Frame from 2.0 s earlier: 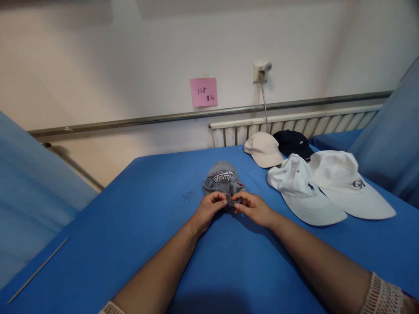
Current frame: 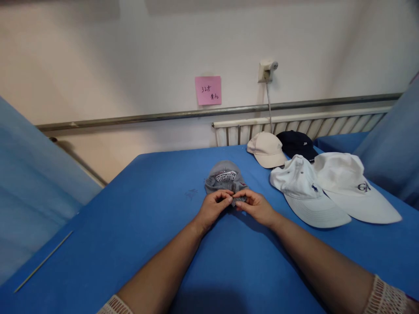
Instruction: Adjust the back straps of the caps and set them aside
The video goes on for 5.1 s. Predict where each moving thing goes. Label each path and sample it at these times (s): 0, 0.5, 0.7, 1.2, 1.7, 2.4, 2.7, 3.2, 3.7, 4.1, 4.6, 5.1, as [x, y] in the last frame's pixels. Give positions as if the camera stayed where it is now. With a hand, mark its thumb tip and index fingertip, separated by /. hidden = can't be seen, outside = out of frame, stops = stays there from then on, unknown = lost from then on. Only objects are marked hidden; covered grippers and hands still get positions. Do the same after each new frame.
left hand: [234, 199]/[232, 203] [234, 199]/[231, 200] [235, 201]/[231, 198] [236, 202]/[233, 197] [238, 205]/[238, 201] [237, 207]/[235, 203] [238, 208]/[235, 205] [239, 210]/[238, 200] [240, 210]/[240, 206] [227, 201]/[229, 200] [223, 204]/[224, 205] [220, 204]/[221, 204]
right hand: [236, 204]/[234, 198] [236, 204]/[236, 196] [238, 202]/[238, 196] [236, 203]/[240, 196] [238, 200]/[241, 202] [240, 200]/[243, 202] [241, 199]/[244, 201] [239, 208]/[235, 200] [241, 207]/[241, 204] [247, 202]/[243, 205] [242, 208]/[245, 210] [243, 208]/[245, 211]

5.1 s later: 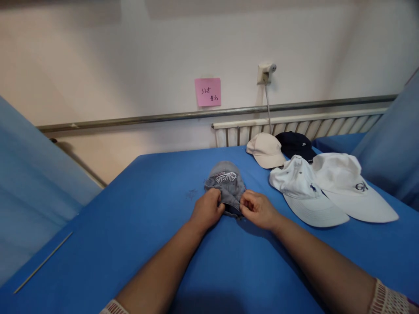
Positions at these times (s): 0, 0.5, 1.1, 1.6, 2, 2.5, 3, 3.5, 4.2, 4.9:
gray cap with white lettering: [226, 185] [226, 193] [226, 191] [226, 192] [222, 217] [225, 227] [230, 225] [225, 217] [229, 220] [230, 215]
left hand: [220, 205]/[221, 204] [220, 212]/[214, 216] [228, 204]/[230, 203] [220, 196]/[220, 196] [212, 193]/[216, 187] [217, 200]/[222, 198] [224, 204]/[229, 203] [216, 201]/[220, 198] [207, 204]/[209, 205] [210, 191]/[210, 193]
right hand: [243, 208]/[244, 211] [240, 199]/[243, 190] [244, 199]/[241, 195] [244, 195]/[242, 195] [250, 184]/[247, 186] [240, 209]/[231, 203] [239, 206]/[232, 204] [233, 216]/[233, 213] [237, 218]/[236, 211] [242, 205]/[239, 206]

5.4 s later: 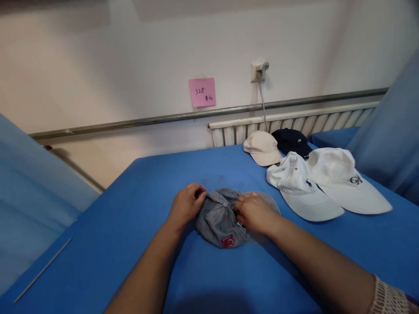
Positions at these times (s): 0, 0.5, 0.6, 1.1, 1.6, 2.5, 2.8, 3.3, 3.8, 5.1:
gray cap with white lettering: [229, 217] [230, 218] [231, 217] [227, 214] [226, 217] [210, 203] [213, 198] [221, 186] [250, 168] [245, 172]
left hand: [205, 195]/[207, 195] [208, 210]/[209, 214] [208, 205]/[209, 207] [202, 188]/[204, 184] [211, 196]/[215, 191] [187, 181]/[188, 175] [186, 180]/[186, 172] [191, 185]/[188, 177] [200, 192]/[200, 186] [208, 202]/[211, 197]

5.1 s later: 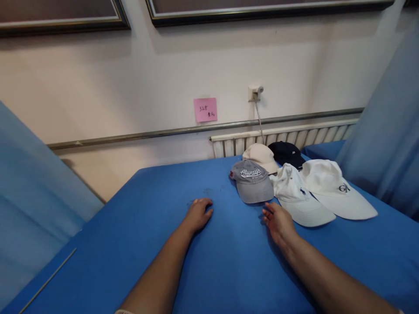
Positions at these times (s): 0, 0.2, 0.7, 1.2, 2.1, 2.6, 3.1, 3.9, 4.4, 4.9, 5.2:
gray cap with white lettering: [252, 181] [252, 181] [252, 181] [252, 181] [252, 181] [252, 181] [252, 181] [220, 185] [222, 197] [236, 197] [239, 200]
left hand: [212, 210]/[215, 205] [213, 210]/[216, 205] [212, 210]/[215, 205] [210, 188]/[199, 169] [211, 173]/[190, 153] [212, 177]/[192, 156] [218, 204]/[206, 188] [198, 194]/[209, 197] [202, 196]/[202, 190] [237, 218]/[228, 192] [232, 208]/[226, 194]
right hand: [267, 203]/[269, 203] [262, 206]/[262, 207] [247, 214]/[247, 215] [258, 182]/[268, 156] unknown

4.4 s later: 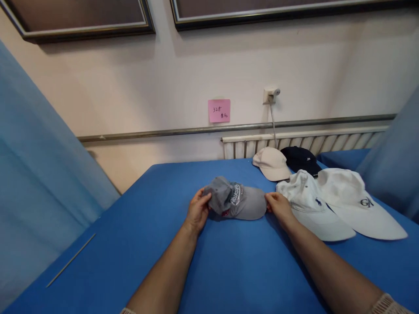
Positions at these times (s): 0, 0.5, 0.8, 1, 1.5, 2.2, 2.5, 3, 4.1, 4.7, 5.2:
gray cap with white lettering: [234, 199] [248, 200] [251, 205] [261, 215] [259, 221] [253, 212] [253, 213] [253, 214] [253, 215] [253, 212] [251, 210]
left hand: [212, 195]/[212, 189] [246, 221]/[238, 194] [242, 210]/[236, 195] [244, 212]/[242, 201] [251, 225]/[260, 218] [243, 218]/[247, 209] [244, 216]/[244, 208] [245, 219]/[245, 212] [247, 220]/[245, 213] [245, 216]/[244, 210] [241, 214]/[242, 210]
right hand: [265, 193]/[267, 197] [246, 213]/[246, 203] [251, 210]/[250, 205] [254, 211]/[254, 210] [246, 219]/[242, 217] [248, 214]/[246, 211] [249, 208]/[249, 208] [247, 211]/[251, 211] [248, 213]/[248, 211] [247, 220]/[242, 207] [247, 223]/[242, 213]

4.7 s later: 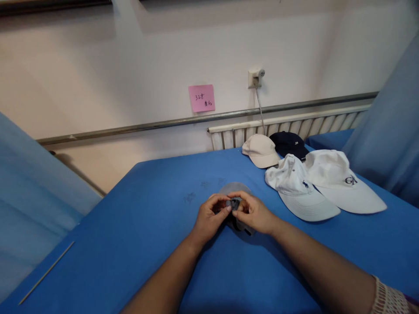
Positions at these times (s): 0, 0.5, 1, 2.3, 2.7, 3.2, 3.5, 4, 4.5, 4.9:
gray cap with white lettering: [234, 206] [233, 203] [234, 206] [226, 218] [239, 177] [178, 174] [172, 181] [162, 192] [161, 200] [161, 200]
white cap with navy polo logo: [298, 188] [298, 188] [298, 188] [298, 188] [298, 188] [298, 188] [298, 188] [296, 185] [246, 189] [245, 197]
left hand: [231, 209]/[231, 202] [227, 207]/[228, 203] [230, 210]/[229, 201] [188, 187]/[189, 188] [203, 191]/[203, 190] [166, 183]/[159, 172] unknown
right hand: [234, 212]/[228, 200] [235, 215]/[229, 205] [235, 213]/[230, 203] [246, 187]/[243, 189] [255, 182]/[254, 173] [231, 213]/[229, 210] [241, 199]/[241, 196] [284, 175]/[297, 163] [261, 181]/[256, 175] [254, 189]/[250, 177]

